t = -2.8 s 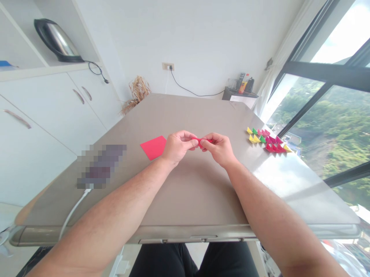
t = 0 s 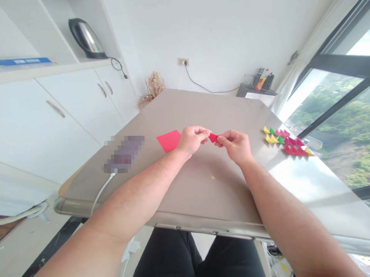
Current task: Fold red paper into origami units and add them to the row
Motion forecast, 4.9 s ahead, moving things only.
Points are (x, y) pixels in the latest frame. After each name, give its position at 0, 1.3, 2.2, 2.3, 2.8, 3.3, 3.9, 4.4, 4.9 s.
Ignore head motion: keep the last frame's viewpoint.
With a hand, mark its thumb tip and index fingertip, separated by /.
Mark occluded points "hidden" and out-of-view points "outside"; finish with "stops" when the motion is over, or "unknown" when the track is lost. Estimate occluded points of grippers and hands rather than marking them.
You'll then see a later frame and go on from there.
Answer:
left hand: (211, 133)/(211, 135) (214, 135)/(215, 135) (219, 141)/(218, 134) (219, 141)/(217, 134) (215, 139)/(213, 133) (212, 138)/(213, 135) (210, 135)/(214, 130) (211, 132)/(212, 129) (219, 135)/(217, 126)
right hand: (216, 137)/(217, 141) (214, 138)/(212, 139) (220, 140)/(215, 137) (220, 140)/(215, 137) (219, 140)/(214, 137) (214, 140)/(212, 136) (217, 140)/(211, 140) (211, 143)/(205, 140) (218, 130)/(218, 139)

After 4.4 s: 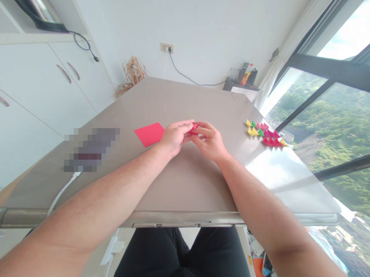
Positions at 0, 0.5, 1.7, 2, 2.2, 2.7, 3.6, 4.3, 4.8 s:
folded red origami paper: (193, 129) (197, 128) (199, 135) (198, 135) (197, 135) (197, 135) (197, 129) (195, 133) (194, 134)
left hand: (194, 125)/(195, 122) (201, 127)/(200, 119) (200, 133)/(196, 139) (200, 132)/(194, 138) (199, 132)/(193, 138) (198, 133)/(193, 138) (198, 129)/(195, 131) stops
right hand: (194, 136)/(188, 133) (201, 123)/(201, 133) (202, 137)/(205, 141) (200, 135)/(205, 141) (199, 134)/(204, 140) (197, 134)/(201, 141) (196, 130)/(200, 132) (195, 131)/(198, 130) (194, 131)/(195, 133)

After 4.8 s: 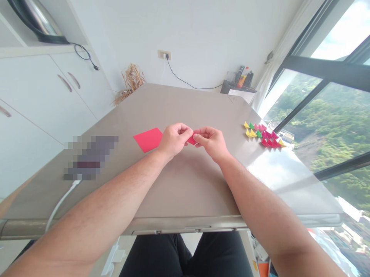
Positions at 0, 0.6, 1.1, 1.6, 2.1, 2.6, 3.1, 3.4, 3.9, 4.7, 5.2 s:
folded red origami paper: (192, 138) (192, 137) (194, 131) (195, 132) (195, 133) (196, 135) (198, 134) (199, 136) (192, 131) (195, 132) (196, 134)
left hand: (194, 131)/(192, 135) (190, 130)/(189, 133) (193, 133)/(191, 132) (196, 138)/(192, 138) (198, 139)/(194, 140) (201, 133)/(195, 137) (203, 137)/(198, 140) (200, 141)/(196, 145) (194, 131)/(191, 131) (196, 134)/(194, 128) (197, 135)/(197, 131)
right hand: (193, 136)/(194, 137) (192, 137)/(193, 142) (195, 133)/(196, 135) (198, 132)/(197, 136) (200, 132)/(198, 136) (200, 131)/(198, 136) (201, 131)/(201, 134) (201, 131)/(201, 135) (197, 135)/(198, 140) (199, 136)/(201, 132) (199, 137)/(200, 134)

